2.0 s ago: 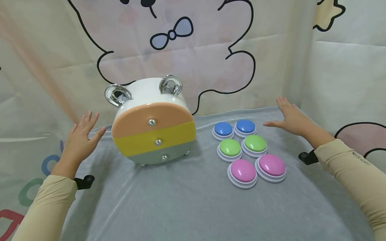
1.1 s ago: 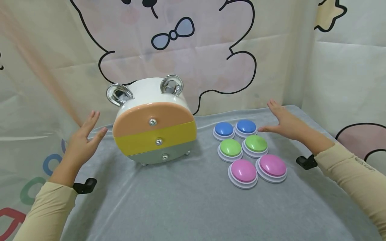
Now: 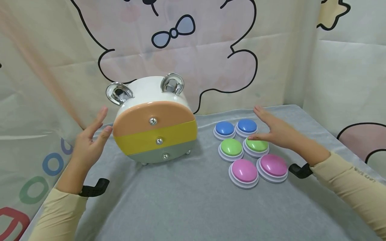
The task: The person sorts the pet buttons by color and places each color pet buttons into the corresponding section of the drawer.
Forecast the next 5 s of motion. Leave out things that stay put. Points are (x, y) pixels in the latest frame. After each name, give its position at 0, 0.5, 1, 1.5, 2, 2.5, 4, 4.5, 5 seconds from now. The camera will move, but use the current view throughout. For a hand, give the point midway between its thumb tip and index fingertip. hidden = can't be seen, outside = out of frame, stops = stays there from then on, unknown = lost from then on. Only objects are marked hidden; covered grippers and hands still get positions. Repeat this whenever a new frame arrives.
left hand: (110, 116) (114, 118) (118, 118) (119, 117) stops
right hand: (254, 123) (246, 128) (240, 132) (232, 136) (222, 140) (216, 138) (183, 135) (173, 131) (164, 126)

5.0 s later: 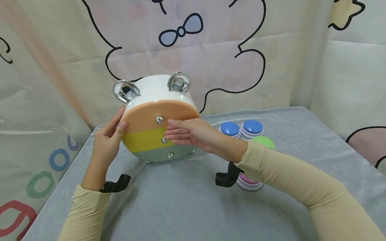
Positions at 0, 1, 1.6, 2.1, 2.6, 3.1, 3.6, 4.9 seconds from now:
orange drawer with silver knob: (159, 116) (159, 116) (158, 115) (158, 116) (159, 118) (159, 122) (160, 128) (161, 140)
right hand: (170, 125) (159, 121) (157, 120) (158, 121) (158, 124) (159, 129) (159, 139) (160, 158)

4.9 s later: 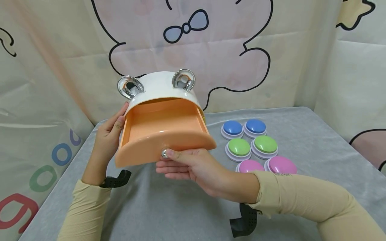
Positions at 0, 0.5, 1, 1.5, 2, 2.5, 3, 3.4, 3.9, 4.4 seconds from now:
blue pet button: (232, 129) (232, 129) (232, 129) (232, 129) (232, 129) (232, 129) (232, 128) (231, 128) (232, 120) (228, 104)
right hand: (164, 155) (164, 157) (175, 175) (218, 144) (232, 119) (233, 123) (234, 126) (235, 127) (235, 118) (233, 102)

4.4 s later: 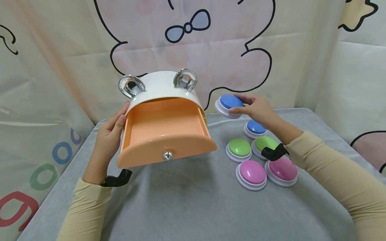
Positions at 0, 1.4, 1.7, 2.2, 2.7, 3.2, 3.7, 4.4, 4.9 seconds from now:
blue pet button: (230, 104) (163, 115) (153, 122) (148, 130) stops
right hand: (234, 102) (165, 108) (156, 117) (151, 126) (150, 129) (155, 125) (198, 112) (240, 96) (259, 106)

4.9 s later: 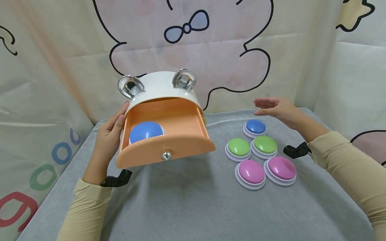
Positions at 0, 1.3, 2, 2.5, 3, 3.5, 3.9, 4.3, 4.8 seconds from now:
blue pet button: (255, 128) (255, 128) (254, 126) (255, 120) (243, 109) (227, 101) (212, 102) (195, 110) (185, 118)
right hand: (258, 106) (262, 120) (259, 126) (260, 118) (250, 107) (235, 98) (219, 99) (202, 106) (189, 116)

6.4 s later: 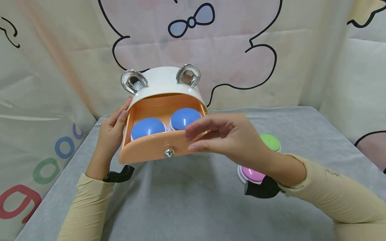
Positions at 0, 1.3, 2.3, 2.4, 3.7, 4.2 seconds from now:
orange drawer with silver knob: (168, 138) (168, 138) (166, 133) (166, 132) (166, 123) (166, 120)
right hand: (190, 142) (170, 155) (167, 149) (167, 149) (168, 136) (169, 134)

